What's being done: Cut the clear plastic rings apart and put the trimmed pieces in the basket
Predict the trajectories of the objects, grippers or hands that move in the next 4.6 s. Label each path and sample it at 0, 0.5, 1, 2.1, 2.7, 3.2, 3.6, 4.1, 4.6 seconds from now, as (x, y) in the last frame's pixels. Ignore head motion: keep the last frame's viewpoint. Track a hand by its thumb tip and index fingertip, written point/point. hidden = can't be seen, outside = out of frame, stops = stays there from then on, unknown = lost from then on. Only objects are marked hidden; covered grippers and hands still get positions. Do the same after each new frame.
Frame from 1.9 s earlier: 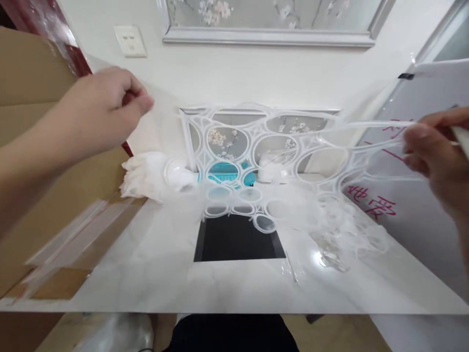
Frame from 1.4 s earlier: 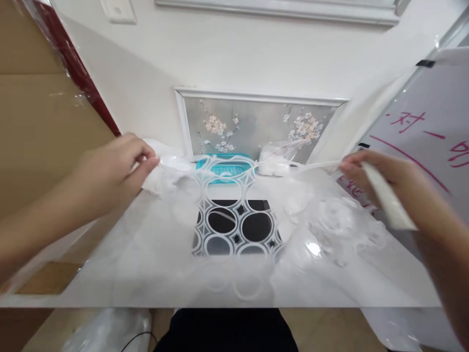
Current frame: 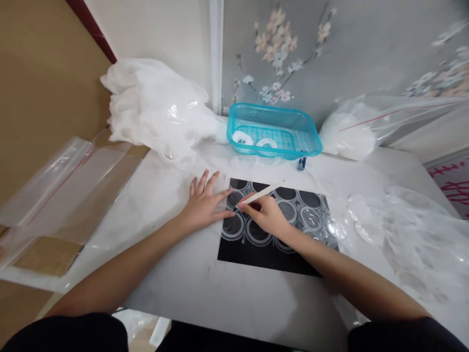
white craft knife: (259, 194) (263, 196) (263, 201) (296, 206) (296, 209) (331, 177) (323, 222) (324, 220) (296, 242)
left hand: (233, 214)/(231, 191) (235, 214)/(232, 191) (235, 214)/(232, 190) (258, 220)/(253, 188) (257, 221)/(253, 187) (258, 221)/(251, 184) (282, 228)/(273, 191) (282, 228)/(278, 190) (283, 231)/(280, 192)
right hand: (239, 204)/(239, 208) (240, 206)/(240, 208) (241, 210)/(239, 211) (268, 209)/(262, 210) (268, 212)/(262, 212) (306, 175)/(296, 173) (294, 220)/(287, 218) (295, 219)/(288, 217) (298, 216)/(290, 216)

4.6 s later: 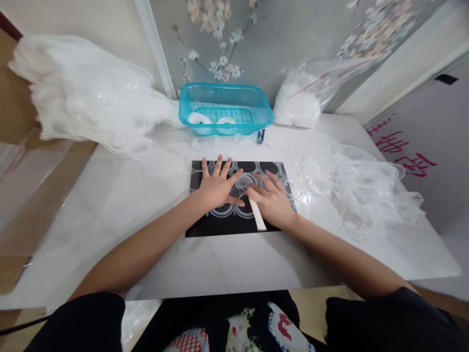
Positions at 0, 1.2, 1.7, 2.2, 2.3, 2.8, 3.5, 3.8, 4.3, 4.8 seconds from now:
white craft knife: (256, 210) (302, 190) (281, 213) (330, 195) (332, 194) (306, 210) (329, 191) (328, 192) (301, 215) (392, 135)
left hand: (246, 203)/(241, 169) (268, 197)/(259, 168) (270, 196)/(259, 168) (293, 197)/(279, 169) (295, 200)/(282, 171) (292, 200)/(283, 170) (294, 198)/(284, 171) (292, 200)/(283, 170) (292, 200)/(283, 170) (290, 197)/(278, 163)
right hand: (255, 187)/(249, 188) (279, 190)/(272, 191) (280, 190)/(272, 192) (303, 193)/(297, 192) (302, 193)/(296, 193) (299, 195)/(292, 196) (301, 188)/(294, 187) (302, 189)/(294, 188) (294, 199)/(288, 198) (360, 132)/(344, 133)

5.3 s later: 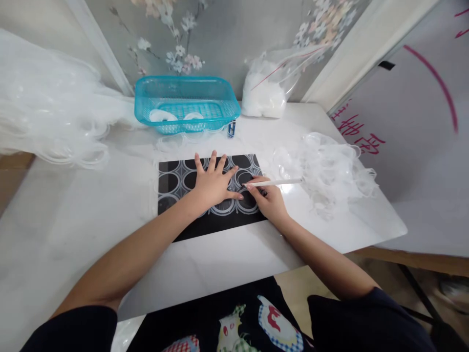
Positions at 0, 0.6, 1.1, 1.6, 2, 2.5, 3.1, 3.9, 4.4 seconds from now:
white craft knife: (273, 183) (249, 208) (244, 178) (247, 181) (243, 187) (280, 119) (219, 181) (226, 138) (190, 176)
left hand: (245, 194)/(237, 167) (245, 194)/(238, 167) (220, 195)/(212, 163) (218, 192)/(211, 165) (217, 192)/(210, 164) (212, 195)/(206, 161) (196, 203)/(189, 167) (197, 204)/(190, 166) (179, 199)/(166, 172)
right hand: (249, 184)/(245, 187) (250, 188)/(244, 190) (227, 180)/(223, 185) (223, 187)/(221, 190) (222, 192)/(219, 194) (246, 127)/(237, 130) (193, 190)/(193, 195) (214, 149)/(209, 150) (169, 192)/(171, 194)

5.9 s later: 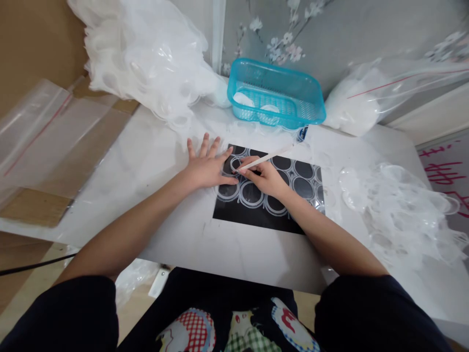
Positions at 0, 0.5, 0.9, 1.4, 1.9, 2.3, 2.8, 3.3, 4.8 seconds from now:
white craft knife: (261, 159) (263, 149) (305, 138) outside hidden (415, 227) hidden hidden hidden
bunch of cut clear plastic rings: hidden hidden (268, 166) (364, 176) (350, 169) (364, 181) (389, 213) (387, 214) hidden
right hand: (240, 170)/(238, 173) (252, 136)/(245, 140) (280, 143)/(277, 150) outside/(431, 155) unknown

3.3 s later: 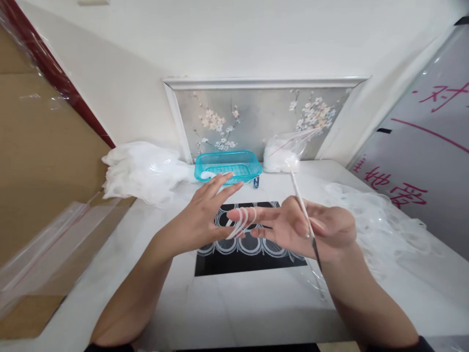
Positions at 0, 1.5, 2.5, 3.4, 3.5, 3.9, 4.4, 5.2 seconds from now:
white craft knife: (305, 215) (320, 183) (306, 186) (330, 216) (331, 217) (325, 218) (283, 190) (261, 190)
bunch of cut clear plastic rings: (243, 222) (245, 193) (250, 203) (248, 234) (248, 234) (247, 234) (250, 221) (242, 218)
left hand: (243, 230)/(243, 187) (222, 189)/(222, 195) (229, 194)/(224, 199) (224, 244)/(207, 243) (226, 244)/(207, 243) (227, 240)/(210, 241) (247, 208)/(255, 200) (244, 204)/(252, 201)
right hand: (313, 233)/(303, 242) (313, 177)/(312, 185) (306, 181)/(304, 188) (306, 270)/(291, 268) (306, 271)/(293, 272) (307, 265)/(293, 263) (267, 214)/(259, 213) (247, 206)/(241, 207)

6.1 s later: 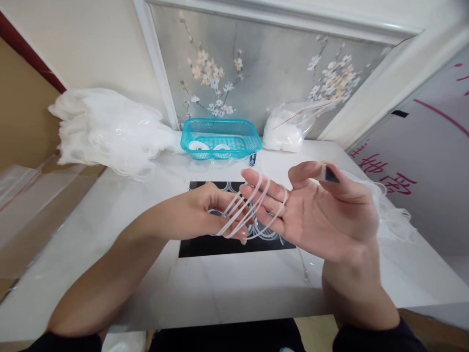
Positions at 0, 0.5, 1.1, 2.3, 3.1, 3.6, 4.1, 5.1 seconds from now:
white craft knife: (333, 174) (263, 174) (244, 170) (285, 195) (283, 196) (283, 196) (282, 197) (212, 211)
bunch of cut clear plastic rings: (248, 208) (236, 191) (232, 174) (196, 142) (198, 147) stops
left hand: (242, 234)/(248, 241) (233, 183)/(229, 188) (227, 162)/(242, 165) (203, 150)/(199, 140) (203, 146)/(196, 148) (201, 149)/(193, 149) (196, 145)/(195, 146) (190, 234)/(194, 220)
right hand: (312, 158)/(284, 185) (267, 166)/(269, 173) (244, 168)/(244, 175) (291, 193)/(293, 196) (284, 196)/(286, 199) (284, 196)/(285, 199) (283, 196)/(286, 200) (197, 228)/(194, 231)

